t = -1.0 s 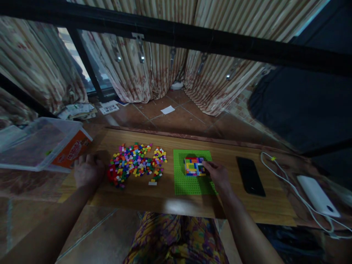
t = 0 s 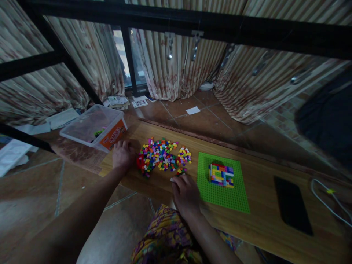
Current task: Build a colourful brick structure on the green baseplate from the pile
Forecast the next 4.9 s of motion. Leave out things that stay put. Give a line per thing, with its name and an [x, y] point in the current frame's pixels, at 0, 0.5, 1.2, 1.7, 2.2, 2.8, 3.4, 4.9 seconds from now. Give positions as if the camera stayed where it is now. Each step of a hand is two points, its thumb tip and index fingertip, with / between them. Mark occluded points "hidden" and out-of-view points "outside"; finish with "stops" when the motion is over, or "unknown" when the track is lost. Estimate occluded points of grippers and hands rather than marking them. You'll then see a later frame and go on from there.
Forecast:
small white brick: hidden hidden [184, 173] [206, 175] [233, 177] [228, 172] stops
right hand: [174, 182]/[171, 181] [186, 179]/[181, 177] [186, 170]/[182, 171] [203, 175]/[198, 170] [238, 181]/[237, 176] [232, 176]/[229, 174] [231, 175]/[225, 174] [231, 178]/[227, 177]

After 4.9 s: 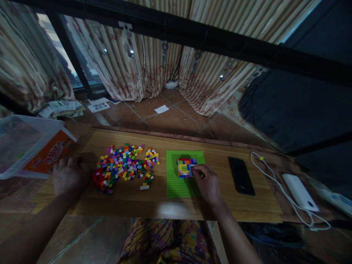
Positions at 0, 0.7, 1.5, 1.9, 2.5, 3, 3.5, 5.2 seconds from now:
small pale brick: hidden hidden hidden hidden hidden hidden [130, 174] [196, 226]
left hand: [84, 162]/[81, 159] [84, 162]/[81, 159] [84, 163]/[81, 159] [84, 163]/[82, 160] [83, 165]/[83, 161] [82, 166]/[84, 161] [82, 167]/[84, 162] [198, 228]/[195, 239]
right hand: [195, 171]/[192, 171] [194, 168]/[191, 168] [195, 171]/[189, 169] [201, 171]/[196, 167] [154, 206]/[148, 207] [134, 180]/[132, 178] [132, 176]/[129, 176] [199, 230]/[196, 234]

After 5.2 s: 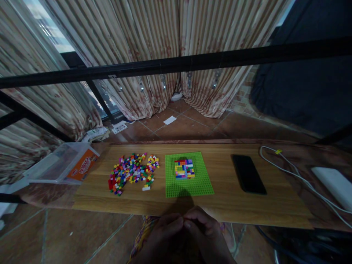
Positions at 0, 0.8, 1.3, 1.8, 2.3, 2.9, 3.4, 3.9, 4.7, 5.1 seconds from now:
small pale brick: [183, 219] [188, 168] [186, 168] [187, 168] [187, 168] [186, 166] [177, 214] [181, 212] [189, 169] [185, 168]
left hand: [183, 220]/[183, 231] [194, 240]/[193, 252] [192, 236]/[189, 253] [192, 238]/[190, 253] [192, 239]/[190, 253] [192, 235]/[189, 253] [183, 225]/[184, 238] unknown
right hand: [185, 222]/[183, 226] [189, 171]/[188, 169] [188, 170]/[187, 169] [189, 170]/[189, 168] [187, 168]/[190, 167] [185, 167]/[188, 167] [182, 209]/[179, 212] [185, 213]/[181, 216] [190, 172]/[189, 171] [187, 170]/[186, 171]

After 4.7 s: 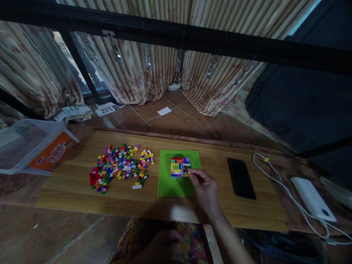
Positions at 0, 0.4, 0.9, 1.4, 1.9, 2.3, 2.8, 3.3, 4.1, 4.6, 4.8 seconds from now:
small pale brick: [189, 171] [184, 169] [185, 169] [186, 168] [184, 168] [183, 167] [183, 167] [183, 168] [187, 170] stops
left hand: [182, 252]/[183, 250] [179, 247]/[182, 244] [180, 246]/[182, 242] [181, 249]/[182, 243] [181, 253]/[182, 244] [174, 213]/[178, 202] [172, 182]/[168, 165] [171, 182]/[168, 165] [171, 182]/[170, 166] [174, 184]/[173, 166] [173, 187]/[172, 168]
right hand: [191, 174]/[189, 172] [187, 171]/[184, 171] [186, 171]/[185, 170] [185, 170]/[187, 169] [183, 169]/[186, 169] [182, 168]/[185, 169] [181, 169]/[185, 169] [181, 169]/[185, 169] [190, 175]/[186, 170] [185, 182]/[187, 174] [186, 183]/[188, 175]

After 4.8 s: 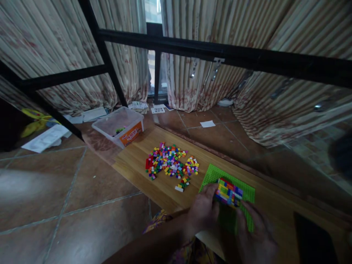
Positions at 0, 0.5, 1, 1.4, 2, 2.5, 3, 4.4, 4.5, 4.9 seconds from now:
long white brick: [179, 188] [178, 188] [177, 183] [178, 181] [179, 176] stops
red brick: [151, 161] [151, 161] [151, 161] [151, 161] [151, 159] [175, 185] [175, 192] [163, 188] [164, 188] [178, 197]
tiny white brick: hidden hidden hidden hidden [149, 159] [177, 188] [176, 194] [172, 178] hidden hidden
left hand: [216, 206]/[220, 186] [164, 210]/[169, 207] [151, 193]/[155, 191] [143, 172]/[146, 161] [150, 168]/[154, 167] [174, 191]/[177, 186] [178, 190]/[180, 192] [162, 187]/[168, 185] [164, 188]/[169, 186] [178, 195]/[181, 192]
right hand: [239, 212]/[240, 203] [179, 194]/[177, 190] [178, 185]/[175, 183] [177, 189]/[175, 184] [180, 199]/[176, 193] [175, 190]/[177, 180] [177, 196]/[174, 186] [177, 184]/[170, 181] [177, 185]/[171, 179] [181, 202]/[177, 194]

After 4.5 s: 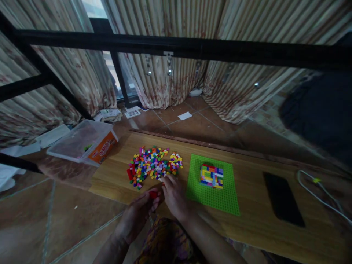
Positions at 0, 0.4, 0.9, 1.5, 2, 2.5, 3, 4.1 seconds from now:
red brick: [153, 194] [169, 198] [226, 188] [220, 176] [223, 178] [222, 179] hidden [220, 180]
left hand: [152, 195]/[157, 191] [167, 196]/[170, 192] [203, 191]/[200, 187] [206, 184]/[206, 173] [216, 190]/[220, 176] [218, 191]/[220, 176] [217, 191]/[219, 177] [152, 193]/[150, 181]
right hand: [166, 186]/[158, 182] [171, 203]/[165, 197] [228, 192]/[223, 187] [223, 179]/[221, 175] [230, 175]/[224, 177] [225, 174]/[223, 175] [225, 175]/[221, 178] [229, 175]/[227, 175]

